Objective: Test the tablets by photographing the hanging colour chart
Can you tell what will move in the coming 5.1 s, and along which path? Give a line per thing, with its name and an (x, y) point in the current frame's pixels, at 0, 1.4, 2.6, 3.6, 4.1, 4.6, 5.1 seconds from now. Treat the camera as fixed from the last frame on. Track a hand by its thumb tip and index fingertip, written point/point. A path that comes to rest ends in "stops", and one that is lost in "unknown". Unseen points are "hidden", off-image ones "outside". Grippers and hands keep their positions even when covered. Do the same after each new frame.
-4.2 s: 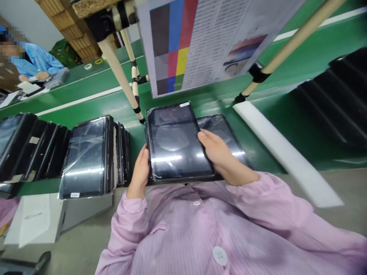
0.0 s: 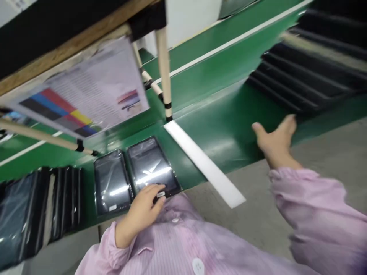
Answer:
long white foam strip: (202, 161) (202, 161) (206, 153) (166, 159) (181, 156) (215, 160) (207, 152)
left hand: (165, 198)/(170, 188) (119, 163)/(117, 156) (97, 206)/(99, 197) (113, 220)/(113, 206) (139, 209)/(141, 195) (150, 205)/(152, 191) (119, 216)/(121, 204)
right hand: (248, 127)/(279, 114) (154, 151)/(159, 140) (202, 161)/(208, 147) (162, 164)/(156, 161) (180, 161)/(172, 157) (212, 165)/(203, 157) (197, 160)/(203, 147)

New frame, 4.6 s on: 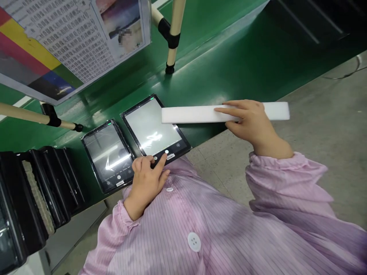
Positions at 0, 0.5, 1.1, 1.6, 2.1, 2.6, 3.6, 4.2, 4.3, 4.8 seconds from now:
black tablet with white label: (110, 156) (110, 156) (113, 155) (108, 159) (94, 163) (64, 142) (65, 163) (83, 184) (100, 165) (110, 159)
black tablet with white label: (155, 131) (155, 131) (154, 133) (156, 140) stops
long white foam strip: (225, 113) (215, 106) (217, 111) stops
left hand: (164, 170)/(163, 156) (131, 186)/(130, 176) (117, 184)/(92, 171) (83, 178)/(92, 173) (77, 193)/(75, 175) (101, 202)/(44, 178) (54, 202)/(54, 172) (75, 192)/(73, 175) (76, 187)/(76, 172) (87, 170)/(91, 163)
right hand: (226, 117)/(215, 111) (208, 115)/(213, 101) (175, 145)/(174, 121) (177, 129)/(179, 110) (127, 164)/(118, 137) (131, 139)/(115, 129) (124, 151)/(113, 146) (97, 160)/(77, 100) (116, 134)/(114, 83) (172, 119)/(170, 116)

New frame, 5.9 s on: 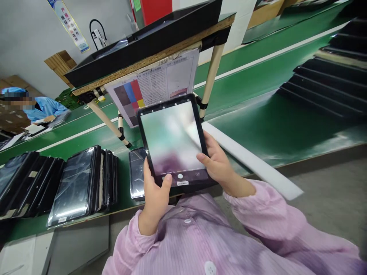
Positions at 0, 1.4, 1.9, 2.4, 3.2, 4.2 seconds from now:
black tablet with white label: (174, 144) (157, 146) (178, 150) (190, 162) (188, 161) (191, 162)
left hand: (168, 172)/(147, 155) (132, 169)/(126, 154) (155, 165)/(146, 153) (178, 168)/(170, 159) (145, 177)/(142, 169) (185, 176)/(173, 164)
right hand: (196, 152)/(196, 126) (195, 140)/(174, 129) (204, 132)/(193, 112) (201, 138)/(201, 128) (201, 157)/(195, 160) (209, 150)/(204, 149)

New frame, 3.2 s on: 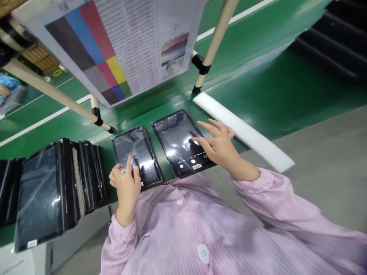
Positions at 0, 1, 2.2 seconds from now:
black tablet with white label: (183, 144) (186, 143) (143, 161)
left hand: (134, 167)/(130, 157) (180, 161)/(165, 148) (122, 163)/(120, 151)
right hand: (199, 137)/(191, 141) (206, 128)/(200, 126) (151, 151)/(151, 140)

